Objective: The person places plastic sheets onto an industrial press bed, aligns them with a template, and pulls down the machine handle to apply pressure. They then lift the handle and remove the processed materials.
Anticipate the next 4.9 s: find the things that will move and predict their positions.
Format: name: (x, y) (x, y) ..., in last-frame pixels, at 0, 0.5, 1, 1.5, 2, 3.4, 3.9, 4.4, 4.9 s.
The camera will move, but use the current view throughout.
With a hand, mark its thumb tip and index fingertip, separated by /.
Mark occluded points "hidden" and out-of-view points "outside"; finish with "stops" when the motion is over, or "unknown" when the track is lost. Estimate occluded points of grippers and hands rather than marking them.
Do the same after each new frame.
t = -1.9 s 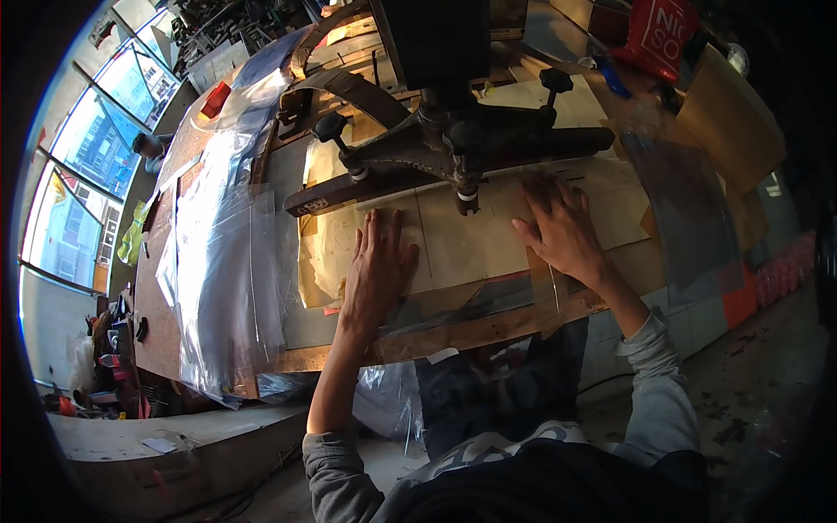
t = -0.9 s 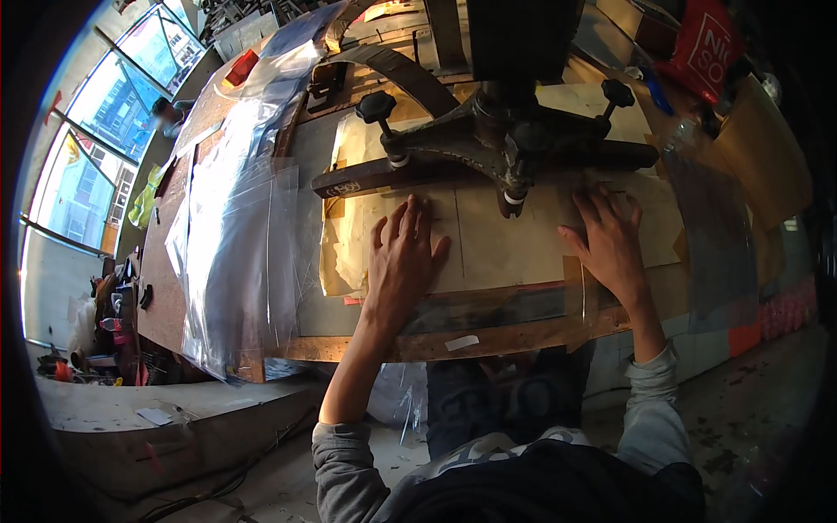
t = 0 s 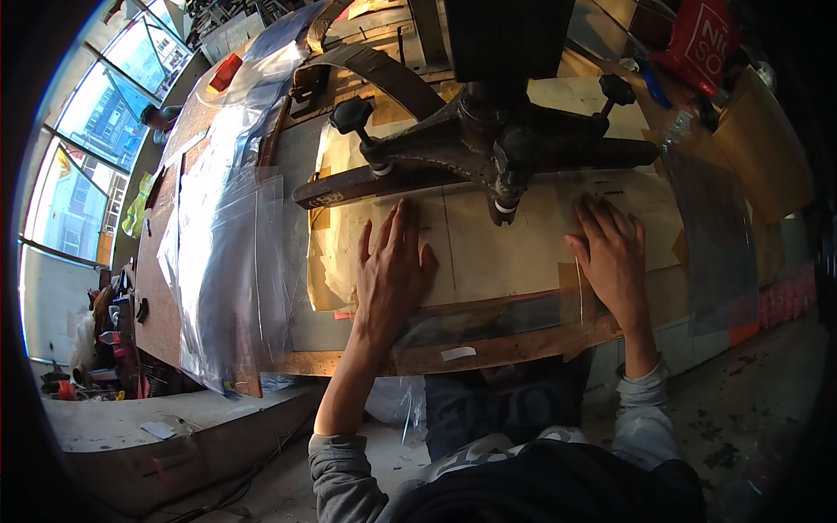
left hand: (423, 248)/(413, 206) (427, 246)/(412, 206) (430, 257)/(410, 218) (425, 259)/(406, 220) (425, 257)/(402, 218) (432, 253)/(404, 235) (425, 244)/(405, 223) (416, 231)/(408, 193) (423, 250)/(410, 206)
right hand: (570, 238)/(584, 203) (569, 233)/(582, 201) (567, 226)/(579, 198) (564, 227)/(576, 196) (566, 225)/(577, 194) (570, 220)/(578, 188) (571, 223)/(578, 193) (569, 226)/(578, 197) (574, 247)/(585, 214)

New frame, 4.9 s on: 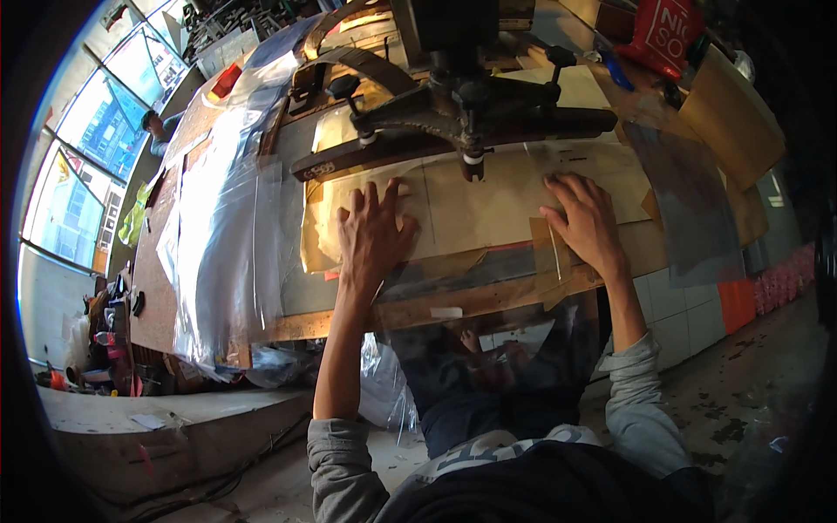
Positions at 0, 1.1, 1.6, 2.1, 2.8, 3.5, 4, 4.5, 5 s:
clear plastic sheet with small white label: (460, 272) (464, 262) (458, 253) (452, 256) (455, 247) (465, 250) stops
left hand: (405, 221)/(393, 183) (404, 229)/(404, 197) (401, 225)/(408, 182) (408, 226)/(418, 188) (401, 206)/(406, 181) (419, 224)/(426, 187) (439, 224)/(440, 188) (416, 229)/(410, 195) (422, 247)/(408, 196)
right hand: (545, 211)/(551, 180) (536, 175)/(528, 160) (541, 175)/(531, 161) (521, 203)/(519, 185) (539, 190)/(532, 172) (551, 195)/(539, 176) (552, 197)/(536, 182) (554, 196)/(540, 177) (553, 206)/(545, 182)

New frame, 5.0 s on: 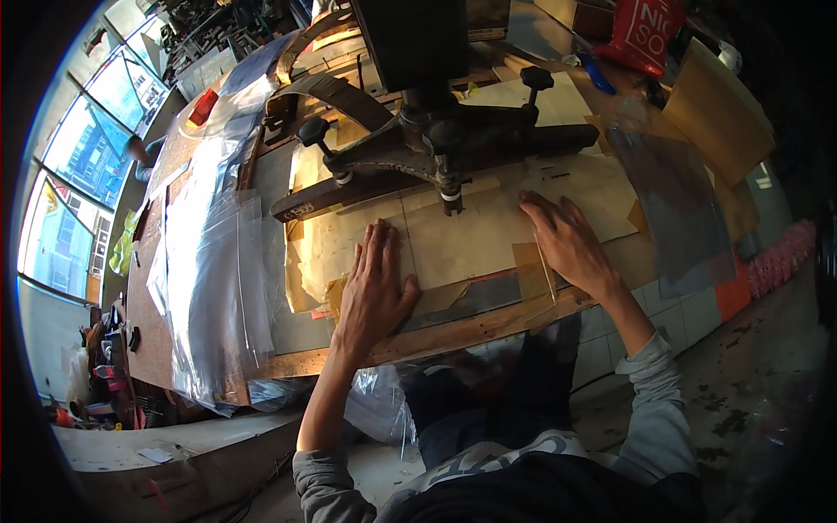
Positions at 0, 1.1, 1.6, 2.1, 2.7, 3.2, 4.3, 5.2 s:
left hand: (407, 277)/(390, 226) (379, 263)/(365, 233) (380, 248)/(365, 225) (389, 239)/(373, 209) (384, 246)/(357, 221) (383, 244)/(359, 215) unknown
right hand: (538, 226)/(529, 202) (516, 209)/(506, 185) (514, 208)/(504, 182) (533, 199)/(520, 175) (538, 201)/(526, 175) (536, 194)/(529, 173) (536, 202)/(527, 176) (528, 193)/(529, 177)

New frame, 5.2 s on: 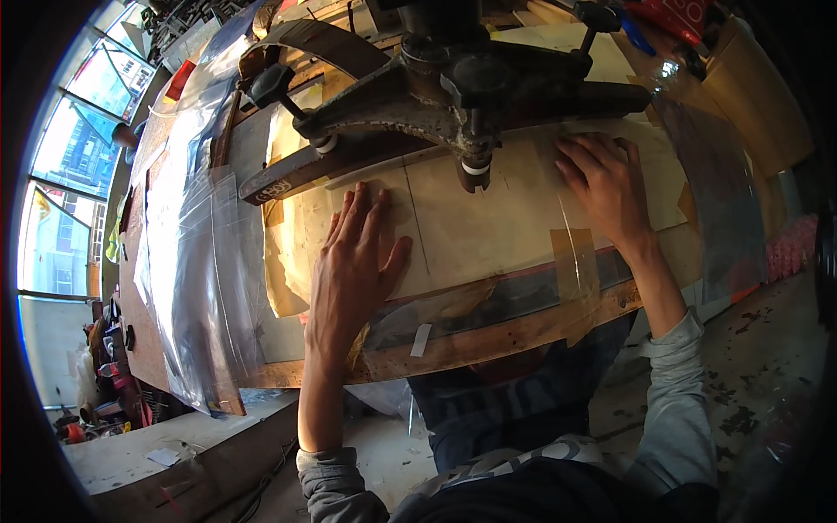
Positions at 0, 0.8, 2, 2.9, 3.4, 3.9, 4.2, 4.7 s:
clear plastic sheet with small white label: (468, 268) (468, 268) (466, 265) (485, 302) (486, 288) (490, 293) stops
left hand: (399, 239)/(387, 192) (404, 238)/(381, 192) (406, 240)/(383, 191) (457, 351)/(440, 321) (459, 349)/(441, 320) (467, 359)/(449, 331) (471, 362)/(452, 334) (470, 365)/(451, 337)
right hand: (563, 162)/(565, 142) (571, 163)/(566, 145) (571, 162)/(566, 145) (542, 343)/(557, 292) (547, 339)/(556, 292) (552, 342)/(562, 297) stops

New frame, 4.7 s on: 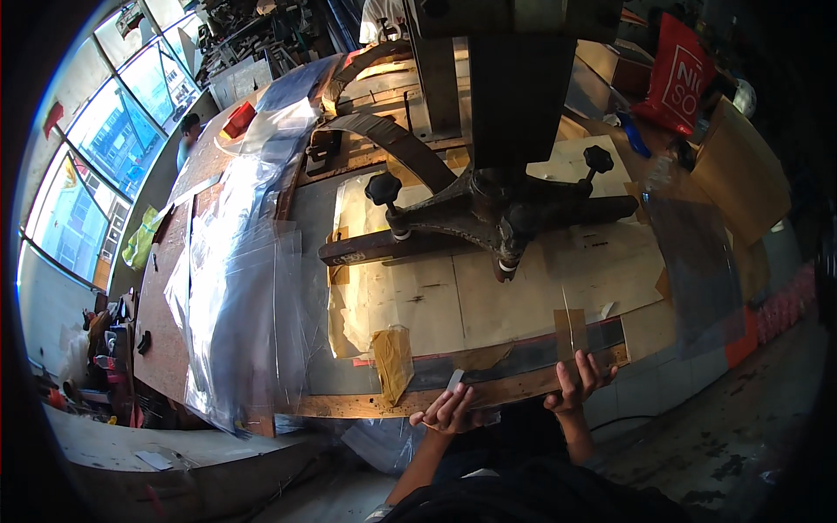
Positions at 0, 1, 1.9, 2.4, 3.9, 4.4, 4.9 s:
clear plastic sheet with small white label: (505, 360) (502, 354) (508, 372) (532, 458) (516, 437) (496, 403) (498, 403)
left hand: (483, 413)/(469, 390) (478, 402)/(469, 380) (409, 386)/(407, 376) (449, 494)/(452, 482) (451, 484)/(442, 447) (429, 410)/(405, 373) (428, 423)/(404, 383)
right hand: (551, 400)/(560, 365) (551, 393)/(559, 357) (626, 371)/(622, 356) (696, 440)/(677, 429) (604, 372)/(598, 342) (582, 313)/(582, 289) (578, 317)/(576, 292)

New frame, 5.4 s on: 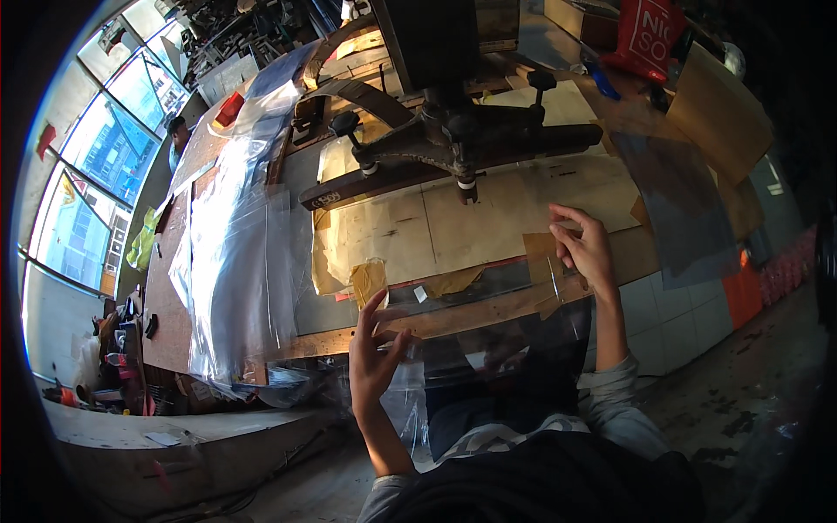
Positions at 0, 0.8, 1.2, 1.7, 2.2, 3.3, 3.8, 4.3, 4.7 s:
clear plastic sheet with small white label: (473, 316) (473, 310) (471, 303) (473, 292) (476, 292) (487, 302) (503, 362) (504, 361) (515, 365)
left hand: (409, 333)/(381, 292) (411, 328)/(386, 291) (409, 333)/(394, 304) (401, 322)/(400, 297) (399, 327)/(402, 303) (394, 303)/(384, 282) (417, 369)/(406, 341) (445, 400)/(432, 377) (444, 395)/(434, 375)
right hand: (552, 227)/(550, 207) (549, 221)/(552, 205) (550, 285)/(564, 249) (549, 291)/(552, 261) (559, 292)/(555, 263) (590, 260)/(583, 239) (625, 279)/(619, 267) (527, 236)/(520, 214) (536, 275)/(534, 244)

